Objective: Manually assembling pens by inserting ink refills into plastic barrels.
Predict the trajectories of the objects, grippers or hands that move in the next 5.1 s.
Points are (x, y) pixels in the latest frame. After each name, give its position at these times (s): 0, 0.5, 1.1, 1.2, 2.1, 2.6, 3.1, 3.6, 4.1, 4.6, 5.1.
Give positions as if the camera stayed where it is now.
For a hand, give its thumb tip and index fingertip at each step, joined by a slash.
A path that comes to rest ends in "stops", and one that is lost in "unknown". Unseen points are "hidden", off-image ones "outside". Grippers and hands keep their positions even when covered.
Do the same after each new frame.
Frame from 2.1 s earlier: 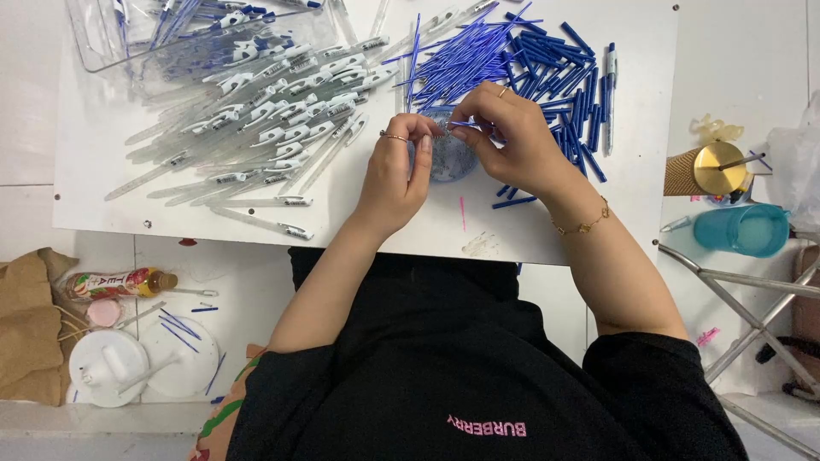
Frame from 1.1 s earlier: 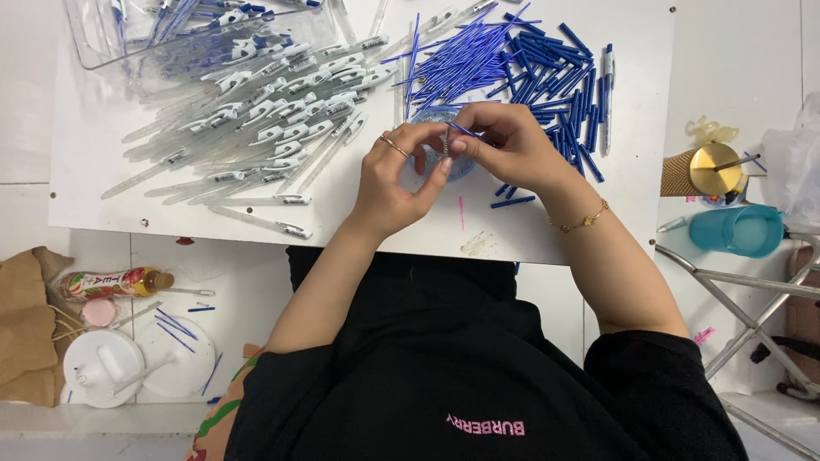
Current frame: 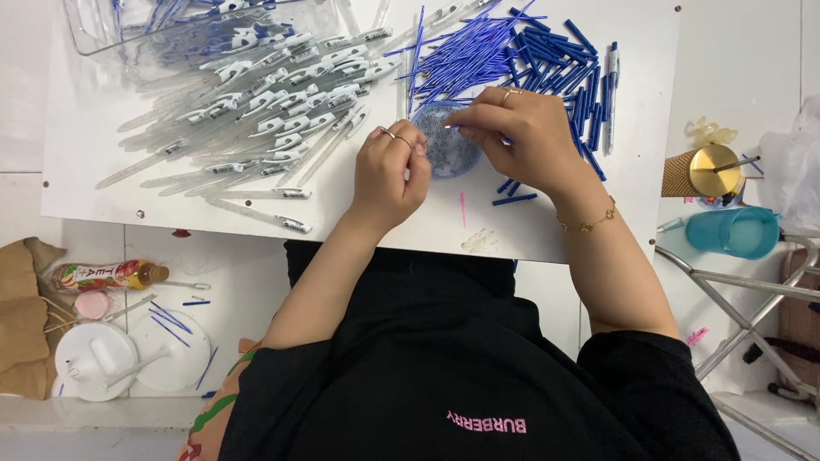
thin blue ink refill: (474, 127) (477, 135) (482, 139) (479, 141) (479, 141) (473, 152) (462, 124) (452, 98) stops
dark blue pen plunger tube: hidden hidden hidden hidden hidden hidden hidden (554, 66) (537, 52) stops
left hand: (416, 150)/(420, 154) (426, 154)/(429, 159) (428, 156)/(428, 159) (431, 157)/(430, 163) (433, 157)/(433, 162) (450, 160)/(445, 162) (422, 128)/(428, 125) (408, 119)/(412, 115) stops
right hand: (464, 120)/(450, 125) (467, 128)/(448, 136) (478, 124)/(453, 140) (485, 127)/(451, 145) (482, 122)/(455, 144) (465, 164)/(445, 133) (542, 61)/(537, 55) (534, 58)/(534, 57) (523, 63)/(518, 62) (513, 61)/(510, 62) (512, 63)/(508, 62)

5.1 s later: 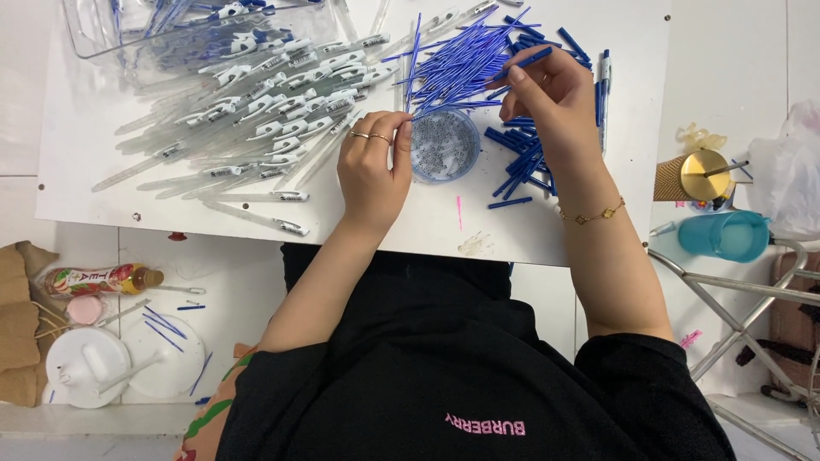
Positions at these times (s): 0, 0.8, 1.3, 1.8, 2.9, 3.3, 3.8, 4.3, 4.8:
thin blue ink refill: (452, 101) (479, 83) (492, 64) (482, 69) (472, 102) (455, 120) (454, 131) (456, 119) (456, 116)
dark blue pen plunger tube: (528, 60) (533, 69) (542, 61) (544, 62) (532, 80) (517, 91) (513, 104) (526, 93) (525, 92)
clear pen barrel with white clip: (398, 85) (398, 85) (398, 85) (393, 141) (351, 152) (354, 155) (360, 158) (349, 155) (351, 155)
left hand: (405, 124)/(409, 118) (401, 123)/(390, 93) (407, 138)/(383, 144) (379, 158)/(373, 156) (371, 143)/(385, 131) (359, 152)/(388, 135) (361, 156)/(392, 139) (365, 151)/(388, 138) (362, 150)/(385, 135)
right hand: (508, 69)/(505, 69) (521, 61)/(522, 85) (565, 44)/(548, 61) (566, 45)/(549, 62) (526, 64)/(530, 101) (513, 75)/(518, 111) (504, 96)/(507, 124) (523, 80)/(510, 103) (525, 76)/(516, 101)

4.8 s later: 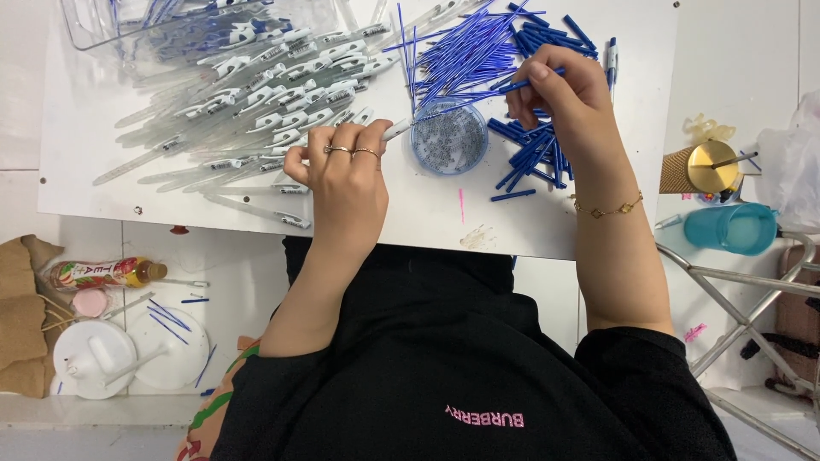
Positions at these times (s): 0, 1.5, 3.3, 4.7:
thin blue ink refill: (457, 106) (458, 126) hidden hidden
dark blue pen plunger tube: (528, 81) (496, 112) hidden hidden
clear pen barrel with white clip: (351, 146) (387, 157) hidden hidden
left hand: (363, 141)/(385, 126) (413, 142)/(418, 133) unknown
right hand: (528, 64)/(518, 90) (496, 99)/(488, 122) (533, 84)/(543, 84) (505, 88)/(500, 75)

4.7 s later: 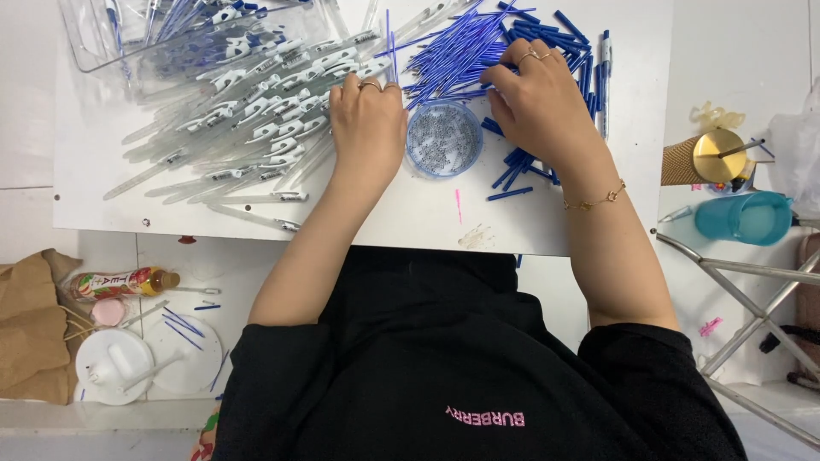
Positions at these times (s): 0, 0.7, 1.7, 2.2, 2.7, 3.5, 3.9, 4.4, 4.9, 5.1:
thin blue ink refill: (389, 51) hidden (372, 88) (386, 116) (384, 136) (397, 144) (382, 104) (462, 120) (458, 111) (457, 111)
dark blue pen plunger tube: hidden hidden (453, 96) (457, 89) (457, 87) (439, 106) (463, 115) (499, 74) (499, 66) (498, 66)
left hand: (398, 110)/(390, 105) (403, 120)/(381, 103) (392, 118)/(394, 125) (412, 124)/(417, 122) (417, 135)/(414, 124) (430, 143)/(430, 132) (411, 134)/(416, 137) (443, 160)/(440, 155) (426, 142)/(425, 140) (426, 141)/(425, 139)
right hand: (494, 87)/(488, 75) (471, 109)/(470, 91) (457, 119)/(455, 121) (469, 116)/(468, 119) (464, 111)/(461, 119) (446, 135)/(445, 135) (449, 137)/(443, 120) (494, 81)/(475, 78) (505, 61)/(488, 63) (509, 57)/(486, 66)

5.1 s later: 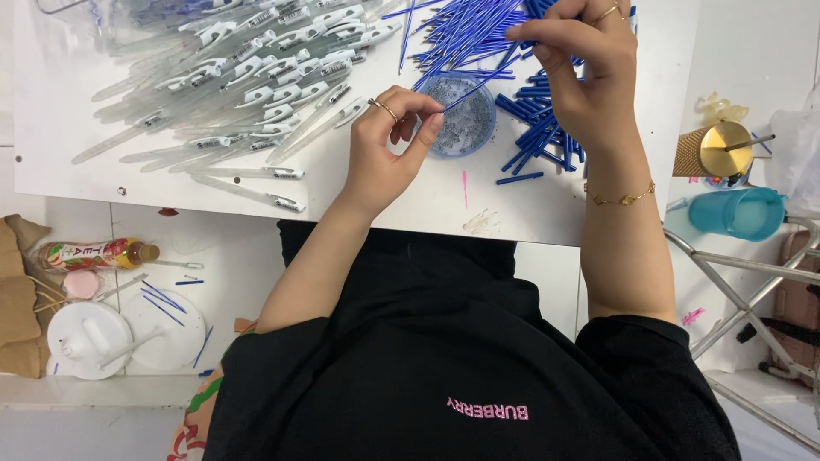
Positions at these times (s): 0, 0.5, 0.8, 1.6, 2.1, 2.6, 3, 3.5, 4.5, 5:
thin blue ink refill: (478, 85) (472, 85) (470, 84) (477, 53) (462, 65) (452, 83) (447, 88) (452, 104) hidden hidden
dark blue pen plunger tube: (525, 36) (519, 49) (517, 47) hidden hidden (509, 66) (502, 69) (474, 96) hidden hidden
clear pen barrel with white clip: hidden hidden hidden hidden hidden (346, 125) (343, 124) (384, 127) (429, 121) hidden
left hand: (440, 117)/(439, 115) (437, 114)/(437, 115) (433, 112)/(433, 113) (280, 131)/(267, 97) (255, 119)/(247, 113) (362, 107)/(359, 119) (365, 110)/(360, 118) (409, 112)/(399, 119) (431, 101)/(437, 112) unknown
right hand: (538, 26)/(513, 35) (547, 29)/(506, 49) (558, 32)/(501, 48) (534, 36)/(510, 41) (517, 50)/(498, 53) (504, 60)/(488, 67) (501, 62)/(485, 68) (478, 89)/(461, 93) (506, 163)/(479, 26) (512, 51)/(505, 36)

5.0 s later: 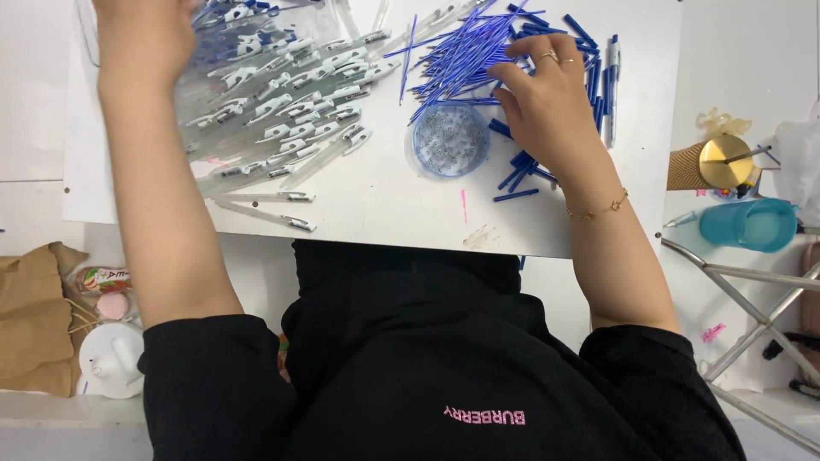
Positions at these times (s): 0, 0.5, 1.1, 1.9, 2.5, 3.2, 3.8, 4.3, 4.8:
thin blue ink refill: hidden (480, 93) (486, 87) (489, 85) (485, 99) (465, 102) (460, 108) (462, 112) (467, 100)
round blue dish of springs: (451, 140) (451, 140) (453, 139) (427, 147) stops
right hand: (502, 84)/(495, 71) (505, 88)/(501, 79) (513, 71)/(517, 71) (518, 76)/(519, 71) (529, 80)/(521, 85) (516, 73)/(487, 87) (505, 78)/(486, 87) (484, 100)/(464, 105) (488, 89)/(481, 92)

